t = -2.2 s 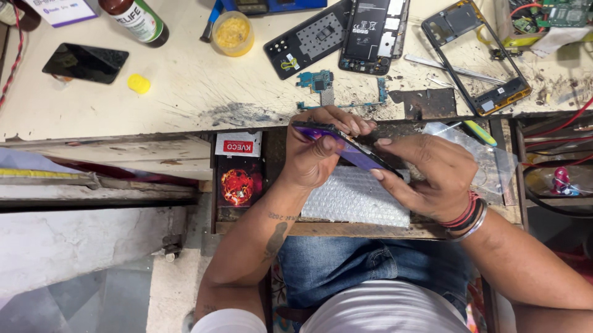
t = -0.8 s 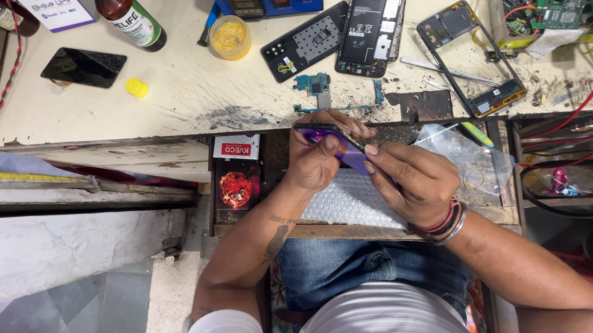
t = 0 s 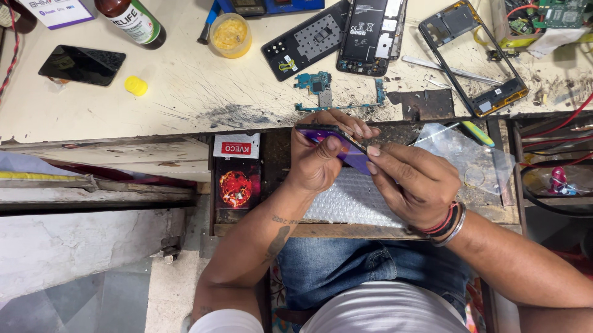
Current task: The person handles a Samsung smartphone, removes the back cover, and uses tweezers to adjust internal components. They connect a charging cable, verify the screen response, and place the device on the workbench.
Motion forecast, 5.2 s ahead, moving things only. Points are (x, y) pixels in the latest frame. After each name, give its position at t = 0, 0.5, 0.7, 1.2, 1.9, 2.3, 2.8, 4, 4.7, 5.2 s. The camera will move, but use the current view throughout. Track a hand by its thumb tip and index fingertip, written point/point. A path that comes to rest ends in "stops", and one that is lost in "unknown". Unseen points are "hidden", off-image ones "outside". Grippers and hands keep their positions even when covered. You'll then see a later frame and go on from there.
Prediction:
left hand: (335, 144)/(346, 137) (334, 140)/(344, 134) (336, 142)/(346, 136) (332, 138)/(344, 133) (332, 135)/(343, 132) (334, 139)/(344, 134) (338, 135)/(349, 131) (350, 136)/(352, 128) stops
right hand: (370, 164)/(373, 151) (369, 163)/(370, 149) (369, 162)/(372, 149) (368, 161)/(373, 146) (369, 160)/(370, 146) (369, 162)/(370, 148) (378, 154)/(380, 139) (379, 149)/(382, 142) (378, 149)/(381, 142) (377, 156)/(380, 144)

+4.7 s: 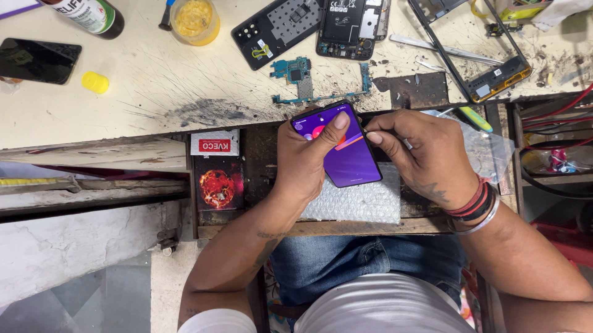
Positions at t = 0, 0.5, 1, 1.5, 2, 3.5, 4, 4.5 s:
Samsung smartphone with open back: (337, 144) (337, 146) (336, 146) (337, 147) (336, 147) (336, 145) (342, 131) (351, 125)
long metal tweezers: (446, 51) (446, 51) (446, 51) (446, 51) (446, 51) (446, 51) (446, 51) (472, 37)
black and orange phone midframe: (468, 39) (468, 39) (468, 39) (468, 39) (468, 39) (468, 39) (468, 39) (482, 43)
left hand: (342, 120)/(341, 112) (343, 120)/(345, 116) (343, 122)/(344, 118) (342, 121)/(343, 115) (341, 122)/(341, 115) (342, 118)/(343, 110) (346, 101)/(349, 103) (360, 92)/(363, 92)
right hand: (370, 136)/(373, 127) (369, 143)/(372, 130) (372, 137)/(375, 128) (372, 136)/(374, 126) (371, 137)/(372, 127) (372, 135)/(373, 122) (488, 52)/(492, 37) (504, 44)/(508, 32)

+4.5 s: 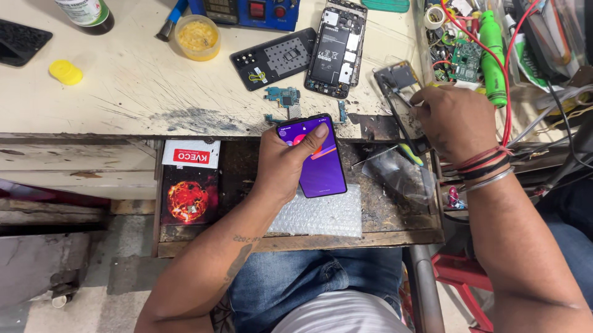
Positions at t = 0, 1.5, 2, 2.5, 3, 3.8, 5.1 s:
Samsung smartphone with open back: (313, 156) (315, 163) (319, 189) (304, 217) (302, 222) stops
long metal tweezers: (408, 101) (439, 138) (401, 176) (390, 207) (385, 209) stops
black and orange phone midframe: (411, 106) (403, 148) stops
left hand: (323, 129)/(324, 130) (329, 135)/(329, 139) (332, 157)/(337, 161) (307, 181)/(316, 190) (301, 187)/(314, 195) (300, 187)/(314, 195) (299, 188)/(313, 199)
right hand: (417, 112)/(419, 105) (424, 171)/(436, 152) (377, 188)/(390, 183) (356, 218)/(368, 217) (346, 221)/(356, 217) stops

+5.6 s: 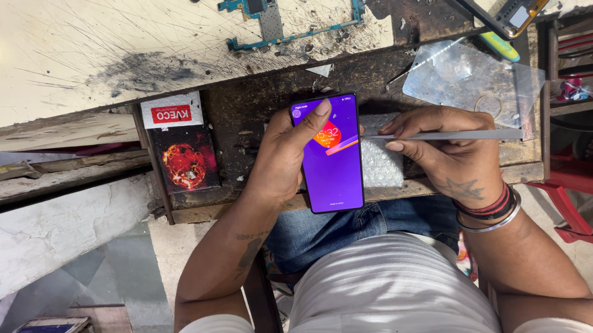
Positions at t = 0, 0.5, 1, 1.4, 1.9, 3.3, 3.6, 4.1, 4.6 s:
Samsung smartphone with open back: (328, 154) (327, 154) (329, 153) (329, 152) (337, 148) (383, 132) (380, 126) (371, 113) (369, 108)
long metal tweezers: (442, 136) (440, 139) (441, 136) (439, 136) (505, 105) hidden hidden hidden hidden
left hand: (322, 106)/(343, 116) (321, 105)/(347, 116) (323, 105)/(344, 115) (322, 107)/(343, 115) (330, 105)/(348, 112) (387, 159)/(409, 120) (385, 155)/(407, 122) (352, 133)/(390, 97) (305, 154)/(311, 107)
right hand: (391, 144)/(401, 137) (393, 146)/(399, 139) (393, 144)/(400, 137) (390, 144)/(399, 138) (457, 115)/(464, 115) (409, 114)/(405, 98) (418, 95)/(409, 73) (429, 86)/(407, 72) (419, 83)/(400, 81)

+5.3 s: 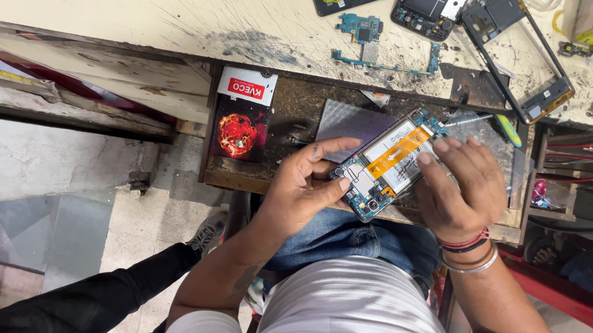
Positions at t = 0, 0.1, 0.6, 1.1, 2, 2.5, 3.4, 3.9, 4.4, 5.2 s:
Samsung smartphone with open back: (389, 165) (389, 168) (391, 160) (370, 115) (365, 123) (365, 125) (362, 122) (363, 121) (364, 116) (362, 115)
left hand: (347, 182)/(354, 145) (347, 182)/(356, 147) (362, 202)/(371, 135) (367, 104)/(364, 98) (353, 106)/(356, 100) (354, 107)/(360, 101) (354, 100)/(358, 95) (358, 100)/(362, 96) (358, 95)/(361, 87) (359, 92)/(362, 89)
right hand: (432, 159)/(420, 152) (428, 160)/(412, 153) (433, 156)/(418, 140) (386, 141)/(402, 118) (382, 143)/(398, 115) (381, 145)/(393, 118) (378, 141)/(389, 117) (380, 142)/(392, 118) (381, 138)/(395, 111) (378, 135)/(391, 109)

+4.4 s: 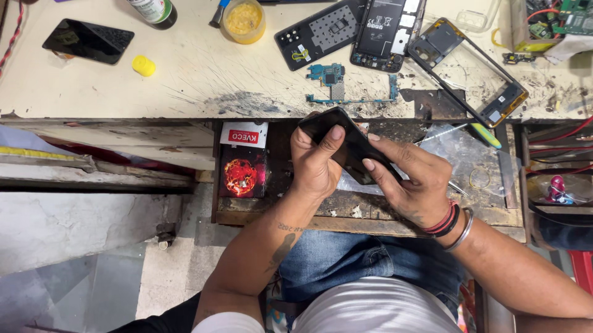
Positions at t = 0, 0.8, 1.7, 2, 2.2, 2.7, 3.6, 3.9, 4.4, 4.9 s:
right hand: (369, 162)/(375, 138) (365, 161)/(370, 137) (367, 164)/(372, 140) (361, 157)/(367, 131) (366, 160)/(369, 134) (379, 149)/(381, 140) (378, 150)/(381, 140) (378, 149)/(383, 140) stops

